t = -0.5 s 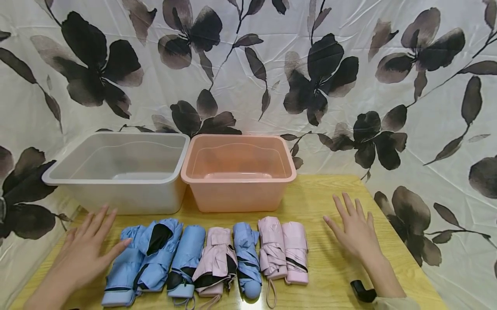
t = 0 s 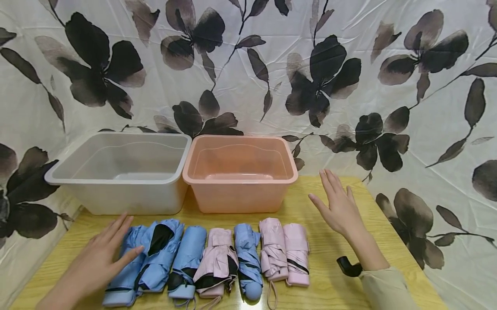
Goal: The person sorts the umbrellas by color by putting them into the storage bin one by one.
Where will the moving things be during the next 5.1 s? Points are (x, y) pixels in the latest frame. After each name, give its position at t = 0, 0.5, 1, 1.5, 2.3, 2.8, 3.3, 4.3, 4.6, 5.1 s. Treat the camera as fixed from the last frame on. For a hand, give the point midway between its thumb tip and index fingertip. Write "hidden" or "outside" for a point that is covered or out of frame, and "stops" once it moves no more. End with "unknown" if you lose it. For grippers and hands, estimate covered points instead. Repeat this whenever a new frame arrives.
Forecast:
blue folded umbrella: (126, 269) (126, 269) (126, 269) (125, 266) (125, 264) (119, 254) (116, 215) (155, 145) (163, 153) (170, 161)
left hand: (133, 230) (139, 239) (138, 241) (137, 242) (136, 242) (124, 230) (110, 195) (147, 129) (161, 136) (170, 152)
right hand: (307, 182) (286, 170) (279, 167) stops

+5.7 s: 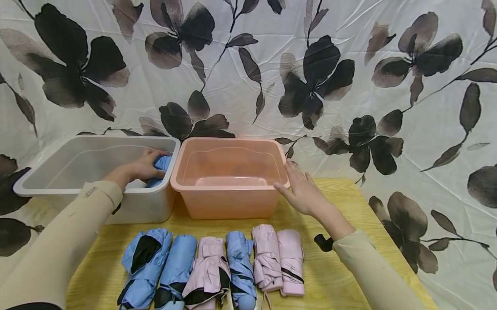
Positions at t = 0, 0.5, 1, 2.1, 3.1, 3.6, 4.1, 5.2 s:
blue umbrella with black patch: (144, 269) (144, 269) (144, 269) (144, 269) (144, 269) (146, 270) (147, 270) (143, 255)
left hand: (162, 166) (163, 170) (162, 168) (132, 164) (158, 237) (162, 246) (162, 248) (152, 231)

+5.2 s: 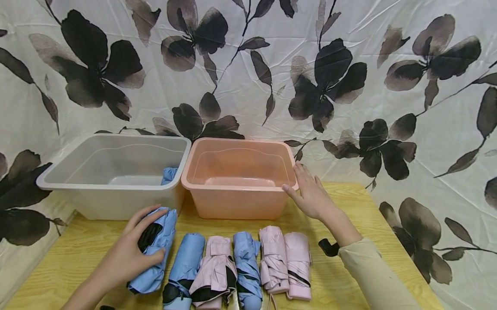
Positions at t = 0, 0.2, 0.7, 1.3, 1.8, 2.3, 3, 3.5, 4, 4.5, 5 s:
blue umbrella with black patch: (154, 251) (154, 241) (138, 192) (132, 145) (140, 156) (148, 166) (156, 172) (157, 174) (148, 176) stops
left hand: (163, 227) (159, 218) (133, 176) (125, 128) (139, 140) (149, 160) (154, 171) (157, 173) (156, 171) (156, 167) (163, 167)

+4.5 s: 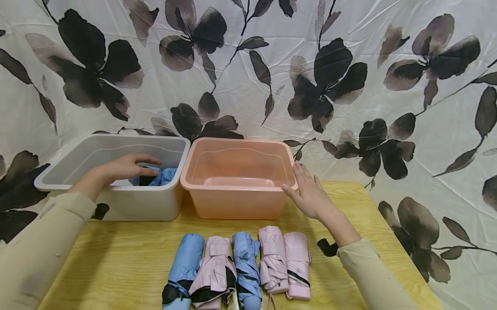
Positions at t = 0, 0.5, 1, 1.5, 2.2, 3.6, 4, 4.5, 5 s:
blue umbrella with black trim: (183, 273) (183, 273) (183, 273) (183, 273) (184, 272) (176, 266) (170, 249) (145, 206) (111, 156)
left hand: (155, 168) (162, 167) (173, 192) (187, 235) (195, 249) (184, 240) (173, 223) (136, 187) (95, 136)

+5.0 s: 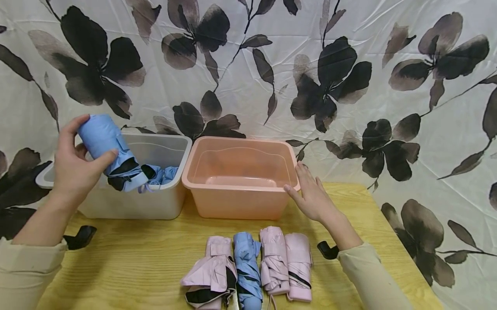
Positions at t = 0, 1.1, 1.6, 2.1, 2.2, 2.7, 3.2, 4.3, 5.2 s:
blue umbrella with black trim: (113, 154) (111, 159) (121, 168) (126, 175) (128, 175) (123, 177) stops
left hand: (97, 134) (112, 144) (123, 161) (125, 172) (126, 173) (129, 170) (134, 157) (180, 197) (214, 247)

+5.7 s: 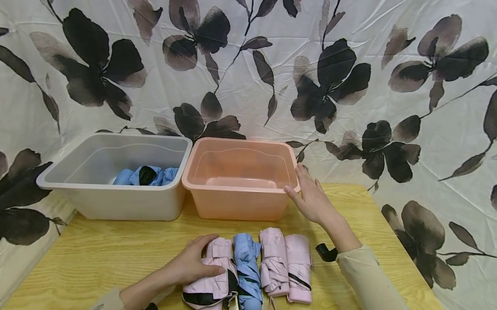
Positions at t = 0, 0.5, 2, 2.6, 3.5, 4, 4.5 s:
pink umbrella with black lining: (213, 274) (212, 275) (211, 182) (238, 145) (264, 170) (268, 176) (273, 181)
left hand: (215, 250) (217, 252) (198, 166) (226, 128) (260, 159) (263, 170) (265, 179)

